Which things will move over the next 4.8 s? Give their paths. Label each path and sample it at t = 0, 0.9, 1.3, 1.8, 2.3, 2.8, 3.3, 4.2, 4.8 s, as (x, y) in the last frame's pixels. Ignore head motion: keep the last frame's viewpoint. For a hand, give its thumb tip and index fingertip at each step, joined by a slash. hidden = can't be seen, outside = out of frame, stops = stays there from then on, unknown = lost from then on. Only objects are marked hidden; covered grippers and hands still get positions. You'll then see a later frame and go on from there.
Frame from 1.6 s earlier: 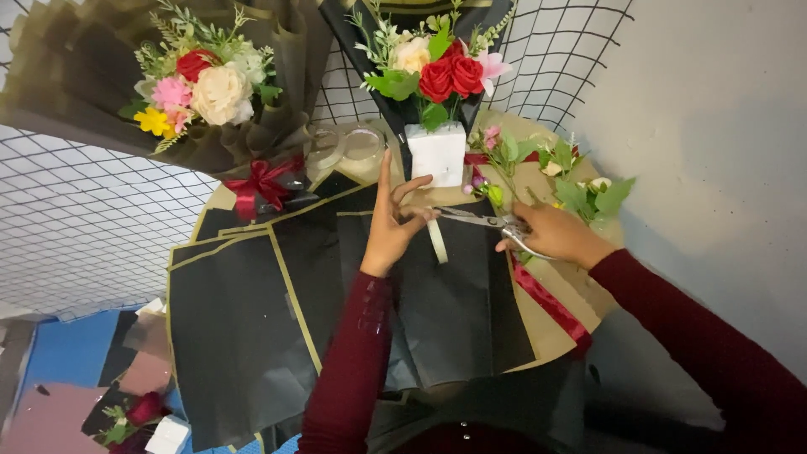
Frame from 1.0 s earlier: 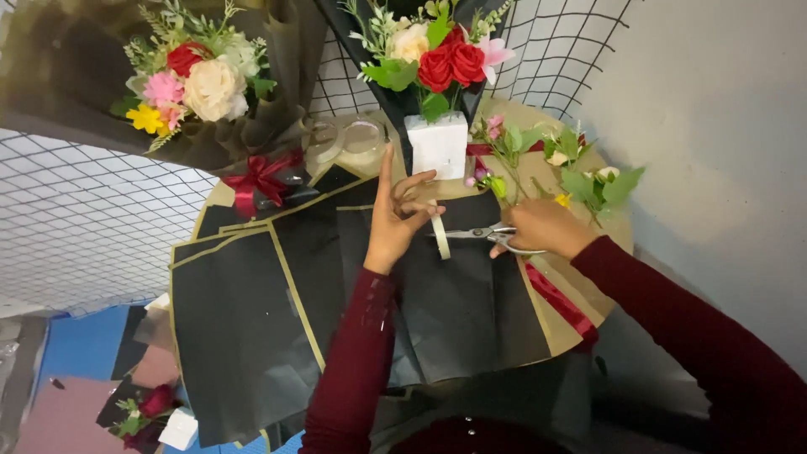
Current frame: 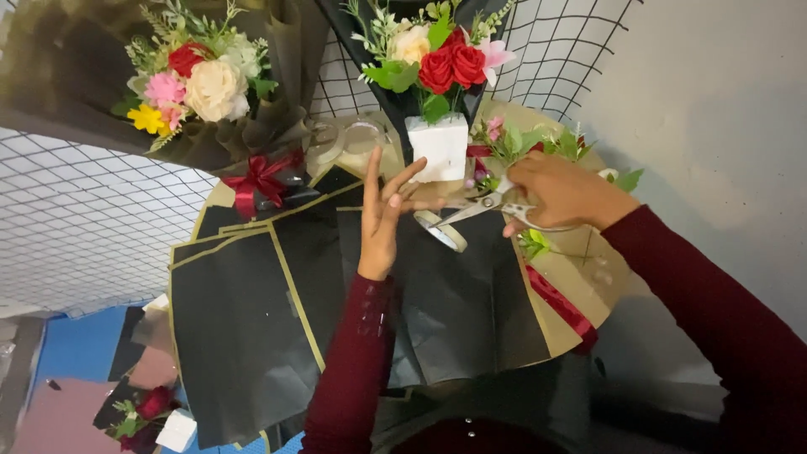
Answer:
silver scissors: (492, 202) (479, 209) (483, 206) (503, 216) (485, 219) (499, 223) (466, 234) (532, 222) (492, 219)
roll of clear tape: (441, 231) (440, 246) (442, 250) (440, 245) (440, 246) (435, 241) (430, 230) (449, 235) (449, 243)
left hand: (393, 197)/(369, 148) (395, 203)/(377, 150) (438, 227)/(371, 149) (426, 216)/(368, 147) (425, 220)/(358, 150) (429, 212)/(357, 147) (436, 218)/(381, 149) (397, 196)/(375, 120) (397, 204)/(390, 137)
right hand: (519, 225)/(516, 200) (498, 238)/(519, 211) (502, 233)/(527, 214) (509, 253)/(521, 219) (491, 253)/(515, 215) (499, 260)/(531, 232) (484, 253)/(490, 238) (546, 264)/(571, 234) (512, 251)/(530, 232)

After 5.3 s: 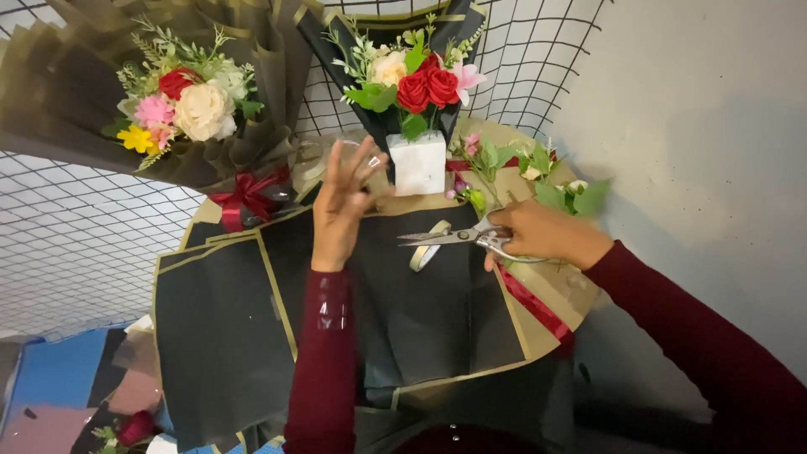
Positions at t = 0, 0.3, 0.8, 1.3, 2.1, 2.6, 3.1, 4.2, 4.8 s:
silver scissors: (469, 235) (469, 235) (484, 211) (455, 203) (491, 210) (479, 209) (475, 217) (466, 220) (456, 230)
roll of clear tape: (430, 246) (434, 250) (438, 234) (441, 244) (433, 228) (409, 210) (412, 212) (409, 214) (406, 217)
left hand: (359, 197)/(334, 142) (430, 228)/(407, 152) (435, 221)/(409, 150) (446, 241)/(424, 163) (381, 185)/(337, 141) (377, 183)/(335, 146) (392, 188)/(353, 144) (397, 191)/(356, 145) (395, 197)/(356, 144)
right hand: (508, 249)/(491, 234) (507, 245)/(489, 234) (463, 241)/(472, 217) (443, 226)/(473, 227) (452, 239)/(481, 235) (432, 229)/(464, 226) (431, 232)/(460, 230) (427, 234)/(453, 232) (425, 239)/(451, 240)

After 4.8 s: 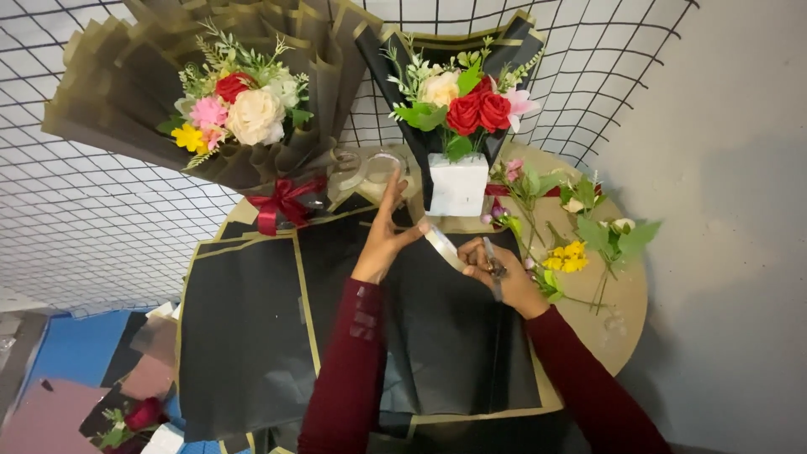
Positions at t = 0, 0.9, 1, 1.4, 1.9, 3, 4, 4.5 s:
silver scissors: (494, 265) (504, 266) (497, 256) (452, 281) (446, 265) (449, 259) stops
roll of clear tape: (444, 247) (446, 245) (457, 237) (465, 255) (460, 250) stops
small piece of clear tape: hidden hidden hidden hidden hidden hidden (436, 215) (366, 346)
left hand: (434, 225)/(398, 166) (428, 220)/(388, 165) (404, 201)/(375, 162) (363, 205)/(357, 159) (356, 211)/(366, 161) (383, 224)/(398, 169) (416, 221)/(415, 180) (357, 202)/(349, 169)
right hand: (459, 270)/(486, 274) (464, 266)/(482, 272) (465, 262)/(479, 265) (477, 281)/(476, 277) (475, 276)/(477, 265) (440, 215)/(438, 206) (444, 222)/(444, 222) (381, 346)/(373, 344)

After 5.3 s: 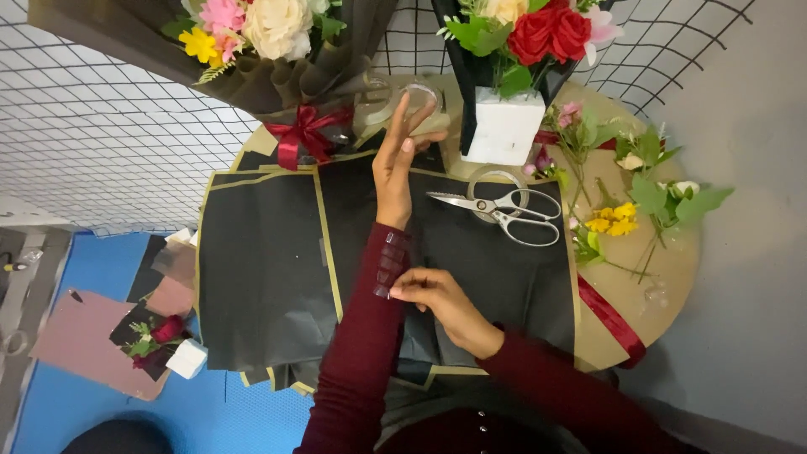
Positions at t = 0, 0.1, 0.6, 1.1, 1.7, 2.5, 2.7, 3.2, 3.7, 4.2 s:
small piece of clear tape: hidden hidden hidden (479, 192) (435, 277) (382, 304) (383, 305) (380, 302) (388, 310) (388, 310)
left hand: (411, 134)/(403, 93) (412, 136)/(405, 94) (385, 139)/(406, 89) (420, 152)/(442, 103) (396, 144)/(409, 100) (412, 146)/(419, 103) (412, 138)/(421, 103) (415, 139)/(423, 104) (429, 156)/(452, 110) (447, 156)/(462, 120)
right hand: (390, 293)/(391, 294) (385, 297)/(388, 297) (406, 267)/(434, 272) (479, 189)/(481, 182) (436, 280)/(435, 280) (383, 305)/(388, 309) (383, 304)/(387, 310) (381, 303)/(394, 307) (482, 172)/(482, 168) (487, 171)/(487, 176)

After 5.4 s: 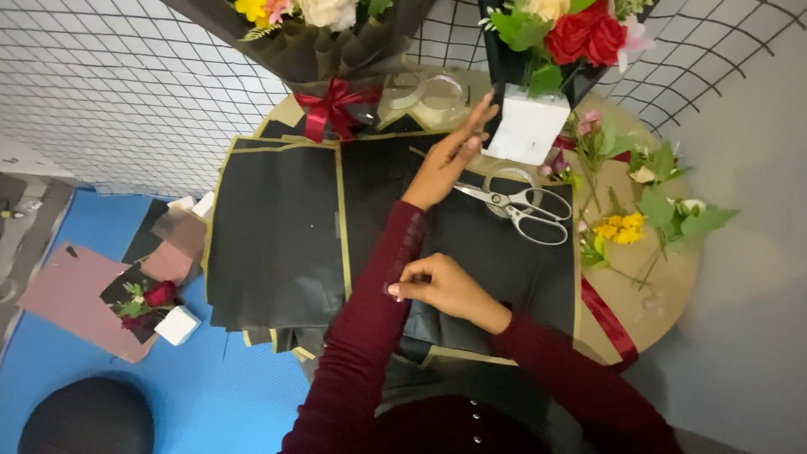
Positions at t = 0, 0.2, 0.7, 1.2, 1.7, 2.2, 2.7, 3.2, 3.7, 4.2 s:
silver scissors: (503, 201) (503, 201) (503, 201) (503, 201) (503, 201) (503, 201) (503, 201) (499, 200) (503, 205) (537, 183)
roll of clear tape: (512, 192) (512, 192) (512, 192) (512, 192) (512, 192) (512, 192) (512, 192) (512, 192) (513, 188) (517, 157)
small piece of clear tape: hidden hidden (520, 131) (533, 158) (410, 305) (392, 303) (407, 304) stops
left hand: (484, 133)/(494, 91) (485, 137)/(497, 97) (467, 124)/(500, 133) (456, 124)/(476, 132) (459, 130)/(467, 126) (460, 131)/(468, 131) (454, 133)/(461, 131) (466, 173)/(467, 168) (477, 149)/(478, 166) (487, 158)/(501, 144)
right hand: (390, 290)/(393, 297) (393, 290)/(405, 301) (539, 138)/(536, 132) (519, 169)/(518, 163) (395, 300)/(395, 295) (387, 301)/(395, 296) (403, 312)/(426, 303) (515, 224)/(526, 186) (519, 225)/(521, 206) (511, 199)/(532, 188)

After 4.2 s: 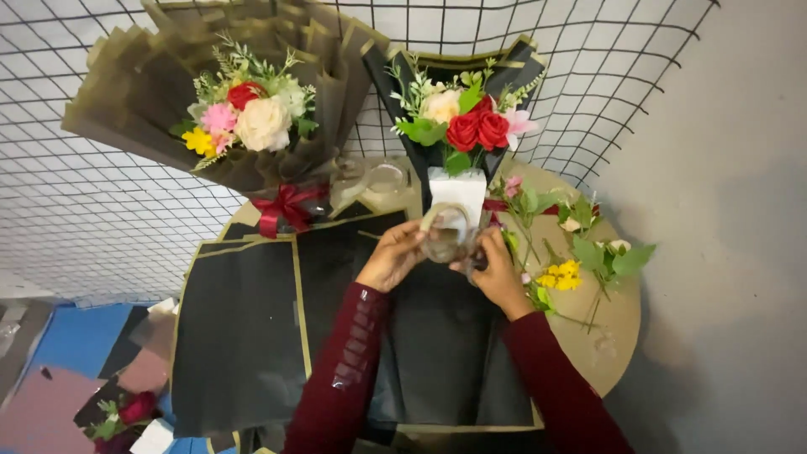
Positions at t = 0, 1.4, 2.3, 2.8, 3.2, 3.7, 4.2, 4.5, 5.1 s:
roll of clear tape: (445, 232) (459, 248) (458, 250) (459, 248) (455, 253) (450, 259) (451, 255) (451, 252) (448, 268)
left hand: (425, 234)/(436, 219) (445, 261)/(462, 242) (448, 253)/(452, 237) (446, 251)/(450, 246) (446, 255)/(451, 251) (453, 248)/(453, 245) (449, 247)/(449, 245) (449, 244)/(447, 245) (444, 238)/(444, 241)
right hand: (456, 266)/(473, 253) (440, 273)/(471, 228) (442, 263)/(485, 223) (443, 260)/(480, 229) (446, 263)/(480, 232) (439, 259)/(470, 244) (443, 258)/(471, 243) (428, 281)/(460, 223) (435, 263)/(444, 238)

